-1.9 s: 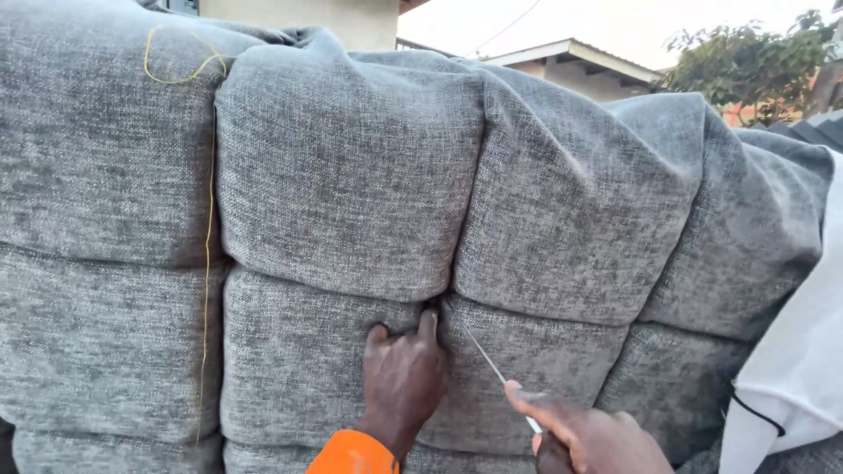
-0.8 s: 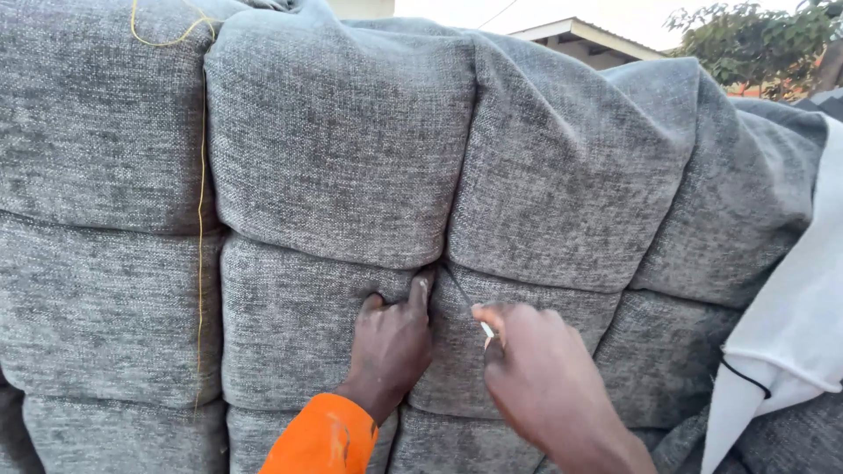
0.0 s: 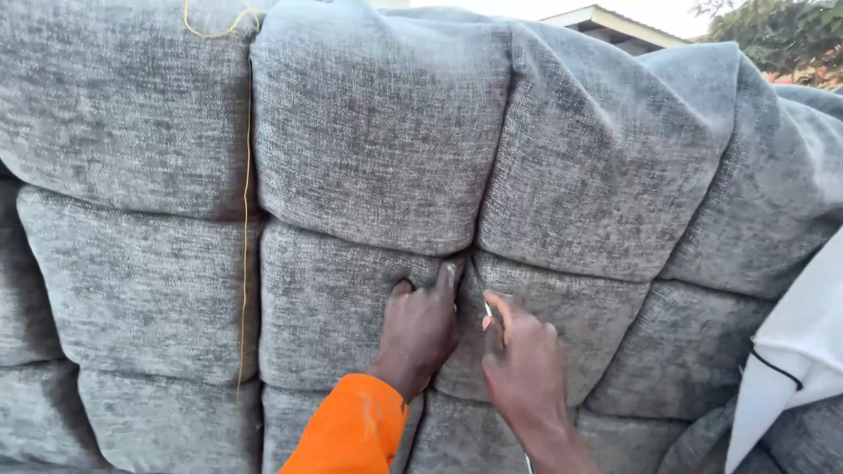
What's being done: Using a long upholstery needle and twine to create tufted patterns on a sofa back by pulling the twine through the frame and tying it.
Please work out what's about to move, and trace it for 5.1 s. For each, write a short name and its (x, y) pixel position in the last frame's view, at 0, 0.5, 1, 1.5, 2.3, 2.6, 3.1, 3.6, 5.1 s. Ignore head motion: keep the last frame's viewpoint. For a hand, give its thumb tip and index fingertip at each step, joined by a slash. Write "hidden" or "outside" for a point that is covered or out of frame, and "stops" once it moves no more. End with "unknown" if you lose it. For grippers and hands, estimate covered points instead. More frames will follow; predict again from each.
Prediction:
long metal upholstery needle: (491, 319) (508, 369) (567, 397) (569, 394) (503, 285) (495, 325) (474, 261) (474, 277) (474, 277)
yellow twine: hidden hidden hidden hidden (569, 416) (479, 351) (482, 331) (459, 333) (442, 360)
left hand: (445, 310)/(448, 273) (447, 313)/(447, 274) (446, 313)/(448, 277) (451, 311)/(450, 275) (447, 315)/(452, 274) (451, 314)/(448, 285) (453, 310)/(452, 271) (469, 280)/(469, 292) (407, 448)/outside
right hand: (489, 322)/(479, 298) (475, 253)/(465, 253) (490, 286)/(469, 290) (490, 276)/(496, 278) (510, 300)/(504, 306) (470, 262)/(480, 263) (472, 269)/(464, 266) (491, 313)/(482, 294) (507, 337)/(508, 358)

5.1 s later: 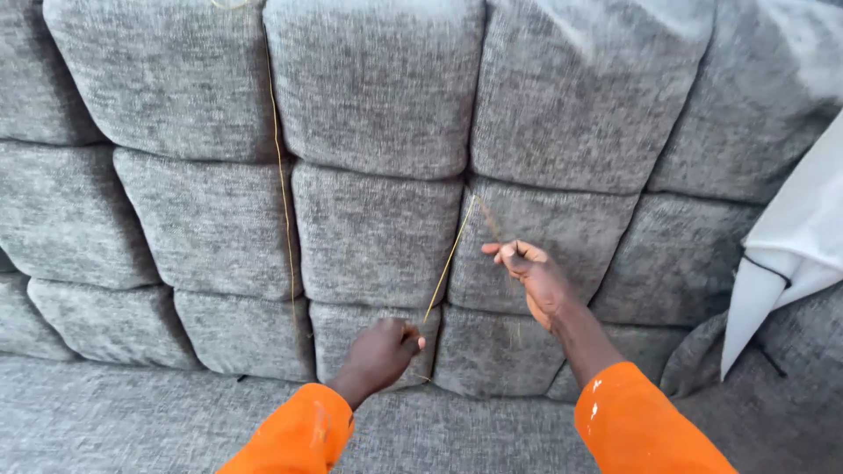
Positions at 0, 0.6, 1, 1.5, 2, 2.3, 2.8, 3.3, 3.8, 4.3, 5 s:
yellow twine: (445, 270) (459, 256) (457, 254) hidden hidden hidden hidden hidden hidden hidden hidden
left hand: (421, 340)/(403, 358) (435, 336)/(435, 351) (438, 300)/(437, 314) outside outside outside outside outside outside/(78, 8) outside outside/(104, 1)
right hand: (500, 247)/(503, 265) (499, 257)/(500, 280) (514, 328)/(531, 338) outside outside outside outside outside outside outside outside

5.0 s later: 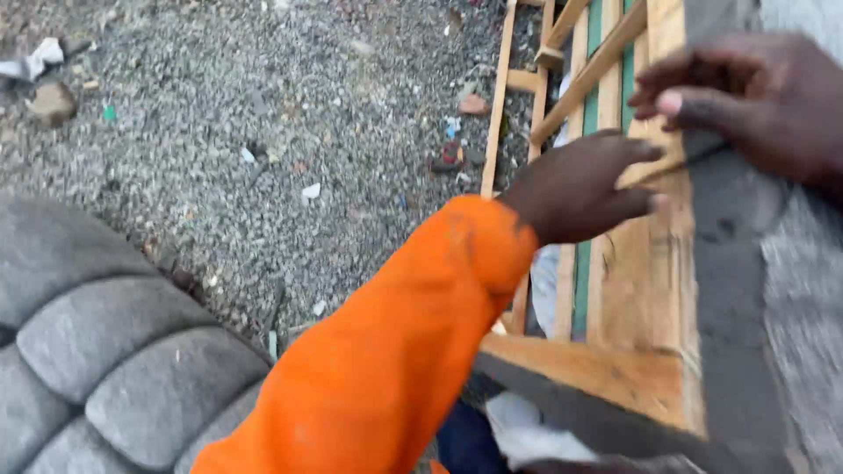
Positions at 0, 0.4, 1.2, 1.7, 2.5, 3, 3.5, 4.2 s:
long metal upholstery needle: outside outside outside outside (620, 17) (526, 36) (434, 56) outside
left hand: (665, 199)/(662, 153) outside outside outside outside outside outside outside
right hand: (658, 101)/(638, 86) (615, 93)/(628, 44) outside outside (534, 15)/(530, 23) unknown

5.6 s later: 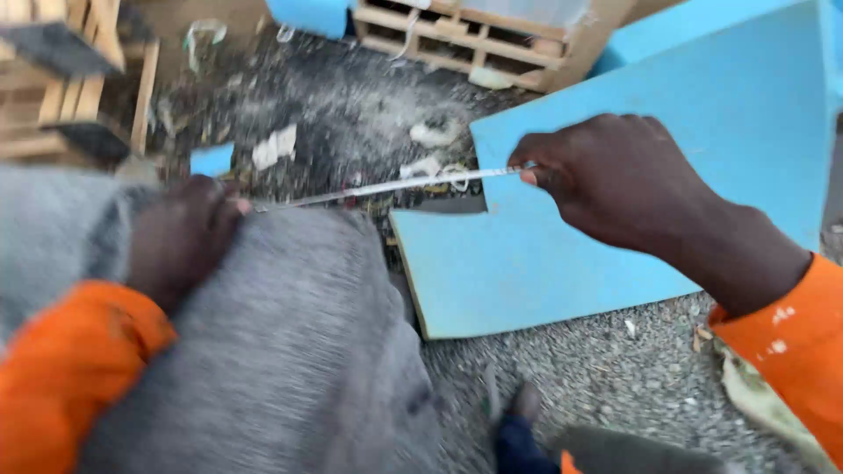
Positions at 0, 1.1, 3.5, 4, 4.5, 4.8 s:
long metal upholstery needle: (395, 186) outside hidden outside outside outside
left hand: (247, 197)/(247, 182) (169, 208)/(91, 226) (17, 187)/(18, 189) outside outside outside
right hand: (527, 159)/(523, 154) outside unknown

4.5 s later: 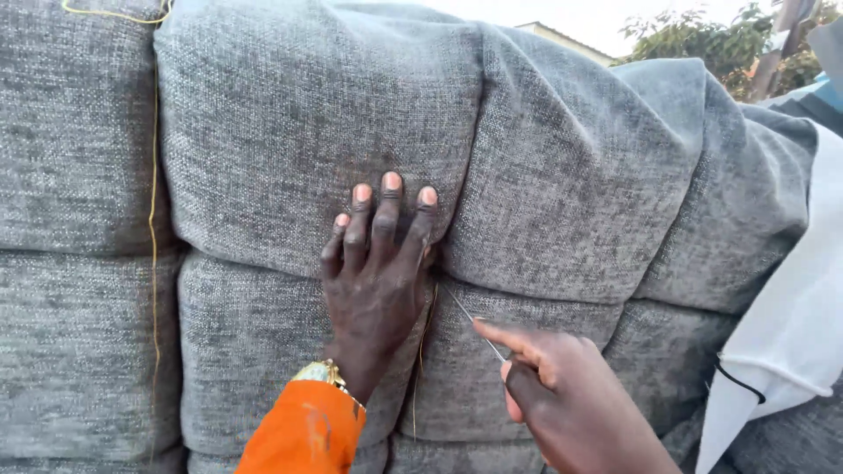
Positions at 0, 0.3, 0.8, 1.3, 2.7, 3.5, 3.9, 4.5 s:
long metal upholstery needle: (495, 350) (488, 345) (502, 446) (624, 327) (483, 259) (486, 244) (605, 332) (458, 284)
left hand: (427, 238)/(429, 194) (429, 240)/(428, 195) (428, 263)/(424, 210) (416, 267)/(412, 218) (401, 277)/(406, 232) (400, 275)/(406, 232) (398, 277)/(406, 238) (396, 300)/(402, 252)
right hand: (524, 375)/(462, 330) (501, 355)/(465, 316) (447, 317)/(442, 307) (448, 271)/(444, 271) (492, 264)/(471, 272) (493, 246)/(474, 251) (455, 275)/(442, 283) (457, 294)/(471, 311)

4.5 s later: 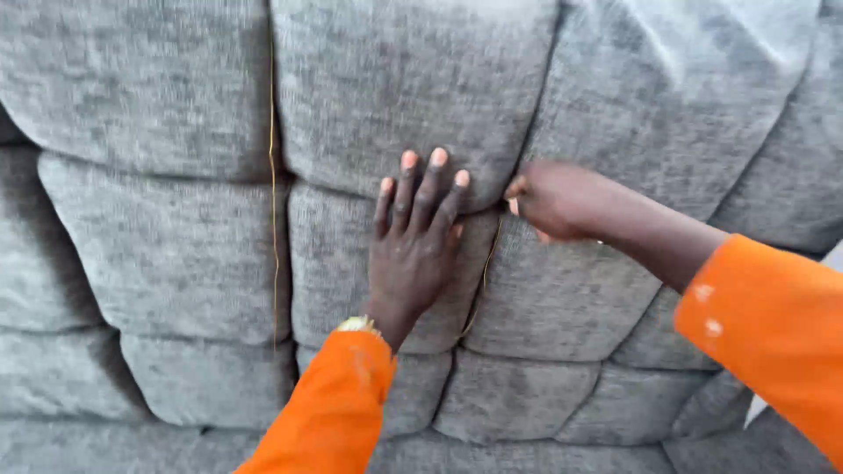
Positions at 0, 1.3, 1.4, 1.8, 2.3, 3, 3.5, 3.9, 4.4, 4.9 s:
yellow twine: (485, 276) (486, 301) (510, 252) (634, 273) (631, 209) (584, 157) (609, 236) (599, 236) (595, 245) (608, 258)
left hand: (458, 219)/(465, 173) (389, 270)/(424, 226) (394, 273)/(421, 229) (488, 231)/(486, 187) (549, 173)/(554, 165) (550, 171)/(543, 164) (555, 176)/(546, 176) (524, 186)/(537, 180) (534, 197)/(535, 185) (550, 203)/(544, 188)
right hand: (514, 214)/(527, 232) (496, 252)/(493, 253) (490, 264)/(486, 264) (590, 218)/(584, 216) (594, 151)/(577, 156) (570, 155)/(558, 154) (563, 176)/(559, 170) (571, 174)/(574, 185) (561, 183)/(564, 194) (555, 196)/(560, 198)

